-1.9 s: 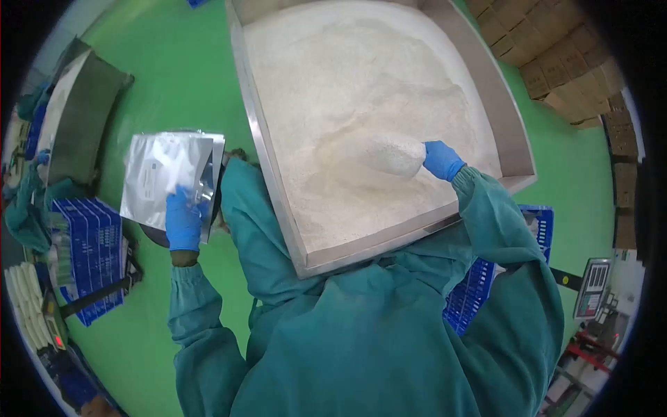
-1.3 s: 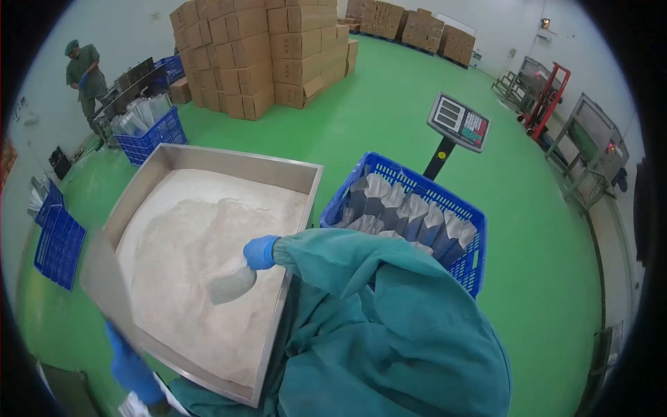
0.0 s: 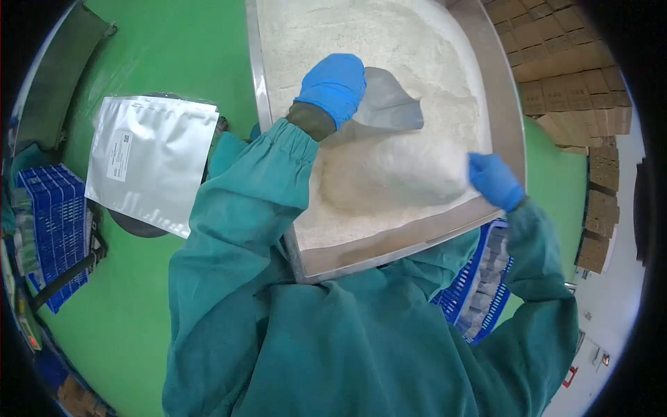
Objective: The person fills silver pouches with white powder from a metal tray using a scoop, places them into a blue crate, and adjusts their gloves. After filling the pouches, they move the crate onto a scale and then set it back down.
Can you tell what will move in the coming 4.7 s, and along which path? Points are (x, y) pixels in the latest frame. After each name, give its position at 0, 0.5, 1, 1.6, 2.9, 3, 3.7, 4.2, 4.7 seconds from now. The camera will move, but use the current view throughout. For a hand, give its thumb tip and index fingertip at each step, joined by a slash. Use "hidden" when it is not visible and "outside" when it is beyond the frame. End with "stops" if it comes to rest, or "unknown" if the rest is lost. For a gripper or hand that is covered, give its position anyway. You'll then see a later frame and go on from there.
metal scoop: (422, 171) (462, 129) (430, 167) (450, 131) (398, 144) stops
silver foil pouch: (381, 104) (382, 113) (379, 102) (385, 114) (492, 251) (527, 282) (517, 368) (459, 320) (451, 317)
left hand: (363, 75)/(354, 79) (364, 78)/(358, 80) (359, 72)/(350, 77) (360, 83)/(349, 89) (548, 243)/(527, 252) (575, 282)/(561, 291) (582, 301)/(568, 294) (547, 184)/(527, 181) (518, 138)/(498, 124)
right hand: (469, 165)/(469, 168) (495, 138)/(498, 133) (471, 165)/(471, 168) (462, 117)/(479, 117) (509, 344)/(508, 338) (522, 358)/(534, 348) (523, 366)/(518, 369) (453, 318)/(449, 322) (462, 298)/(461, 295)

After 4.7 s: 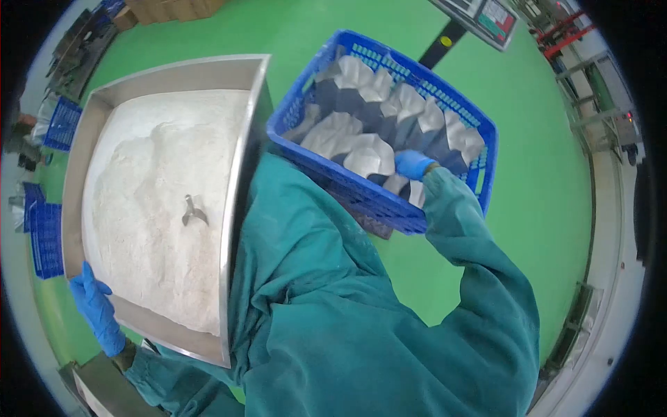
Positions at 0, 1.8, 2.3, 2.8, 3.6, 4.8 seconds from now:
metal scoop: (193, 213) (193, 213) (193, 213) (193, 213) hidden (174, 250)
silver foil pouch: (414, 192) (421, 186) (416, 176) (420, 188) hidden hidden
left hand: (84, 270)/(89, 272) (108, 316)/(116, 316) (122, 333)/(131, 343) (127, 344)/(124, 346) (131, 324)/(115, 326) (167, 379)/(165, 378)
right hand: (392, 168)/(392, 165) (430, 192)/(428, 186) (394, 181)/(394, 185) (430, 150)/(435, 157) (78, 296)/(83, 316) (177, 244)/(176, 238)

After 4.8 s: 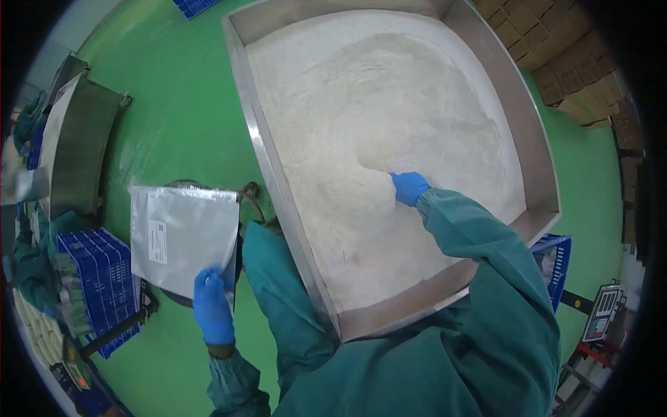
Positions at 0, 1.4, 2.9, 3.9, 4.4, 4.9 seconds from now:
metal scoop: (373, 181) (448, 203) (417, 192) stops
silver foil pouch: (184, 240) (353, 250) (379, 181) (391, 193) (481, 357) (554, 384)
left hand: (222, 279)/(217, 273) (423, 202)/(415, 200) (350, 164)/(344, 169) (354, 187)/(336, 189) (436, 370)/(413, 368) unknown
right hand: (392, 189)/(392, 182) (467, 213)/(479, 201) (401, 206)/(403, 200) (417, 155)/(427, 160) (524, 323)/(530, 321) (570, 372)/(577, 348)

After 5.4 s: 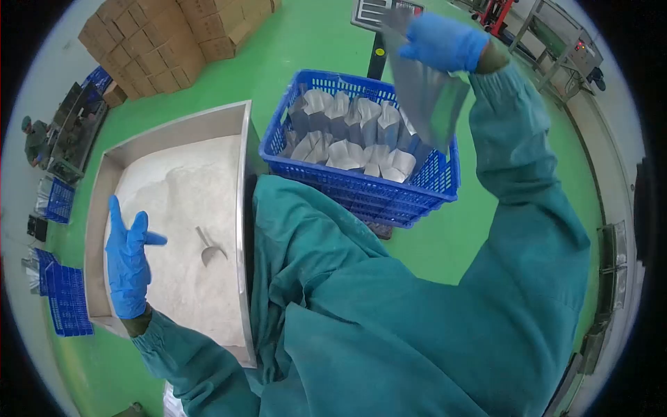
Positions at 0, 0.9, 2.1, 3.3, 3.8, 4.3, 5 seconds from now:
silver foil pouch: (425, 89) (403, 164) (403, 164) (403, 164) (403, 164) (403, 164) hidden
blue plastic crate: (360, 146) (356, 142) (343, 149) (367, 121) (319, 163) (270, 209) (270, 209)
left hand: (135, 224)/(134, 204) (261, 128)/(249, 130) (282, 126)/(272, 131) (150, 336)/(140, 331) unknown
right hand: (400, 54)/(420, 49) (444, 151)/(439, 159) (382, 173)/(378, 183) (335, 134)/(335, 156) unknown

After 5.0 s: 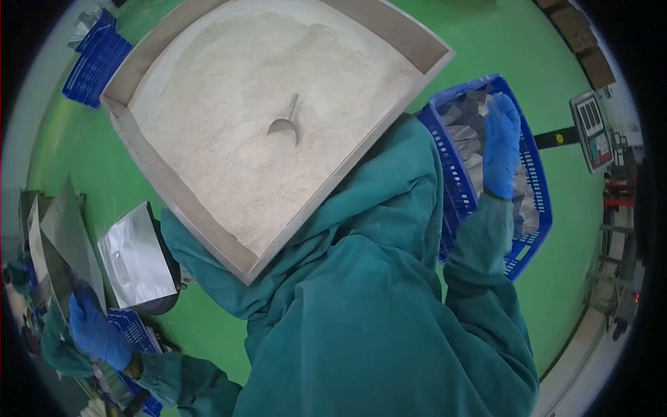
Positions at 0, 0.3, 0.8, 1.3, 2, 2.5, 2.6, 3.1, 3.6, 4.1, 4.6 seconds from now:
metal scoop: (286, 125) (286, 125) (282, 124) (283, 113) (286, 90) (296, 78) (311, 129) (263, 81) (304, 92) (291, 89) (281, 57)
silver foil pouch: (71, 245) (102, 156) (154, 83) (158, 81) (177, 128) (218, 127) (214, 123) (207, 114) (210, 114) (207, 112) (210, 119)
left hand: (86, 293)/(84, 290) (97, 212)/(92, 197) (133, 132)/(126, 117) (131, 133)/(124, 125) (211, 114)/(206, 114) (183, 117)/(185, 118) (179, 118)/(182, 121) (176, 109)/(176, 110) (177, 117)/(180, 115) stops
right hand: (490, 114)/(485, 101) (356, 105)/(348, 105) (275, 111)/(275, 104) (202, 89)/(202, 87) (295, 75)/(299, 69) (293, 65)/(301, 60) (300, 113)/(305, 110) (250, 55)/(265, 57) (296, 84)/(303, 79) (273, 64)/(285, 64) (237, 44)/(257, 29)

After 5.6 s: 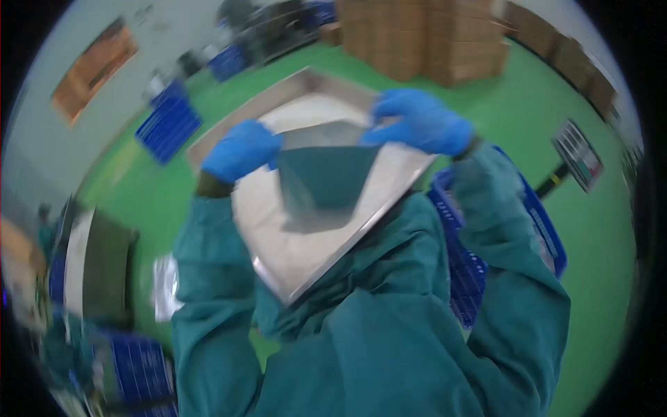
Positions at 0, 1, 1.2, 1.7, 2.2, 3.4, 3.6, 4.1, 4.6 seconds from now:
silver foil pouch: (323, 175) (540, 280) (517, 282) (517, 282) (518, 283) (548, 278) (548, 278) hidden hidden
left hand: (280, 152)/(270, 159) (317, 139)/(307, 129) (307, 139)/(299, 134) (401, 182)/(398, 160) (287, 194)/(286, 190) (406, 192)/(401, 156) (285, 179)/(273, 171) (274, 313)/(275, 323) (266, 300)/(274, 316)
right hand: (369, 143)/(377, 138) (548, 268)/(552, 279) (540, 277)/(541, 284) (488, 183)/(464, 174) (503, 298)/(506, 304) (426, 164)/(391, 153) (460, 168)/(425, 162) (360, 169)/(363, 181) (285, 221)/(289, 222)

